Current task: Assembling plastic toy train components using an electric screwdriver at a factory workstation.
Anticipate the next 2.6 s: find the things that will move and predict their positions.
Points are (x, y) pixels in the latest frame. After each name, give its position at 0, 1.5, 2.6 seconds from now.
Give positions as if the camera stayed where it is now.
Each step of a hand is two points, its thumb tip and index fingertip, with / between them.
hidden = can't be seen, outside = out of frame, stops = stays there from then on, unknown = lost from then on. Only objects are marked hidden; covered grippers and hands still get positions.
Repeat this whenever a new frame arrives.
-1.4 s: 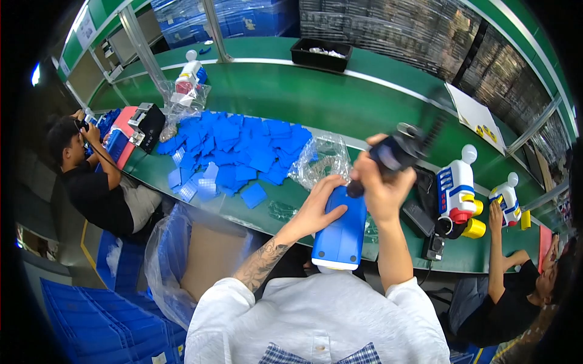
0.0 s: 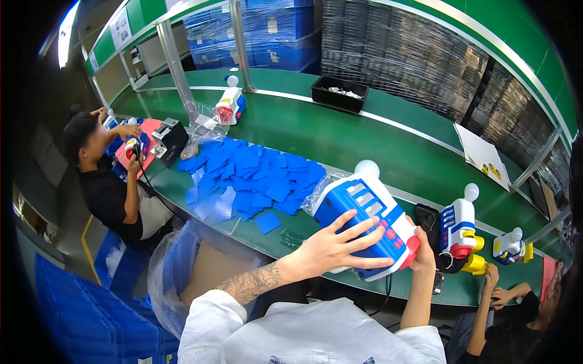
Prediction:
blue and white toy train: (367, 223) (399, 153) (393, 155)
left hand: (357, 252)/(389, 263) (299, 244)/(299, 237) (306, 250)/(304, 243)
right hand: (418, 225)/(398, 216) (403, 167)/(418, 151) (286, 175)/(282, 164)

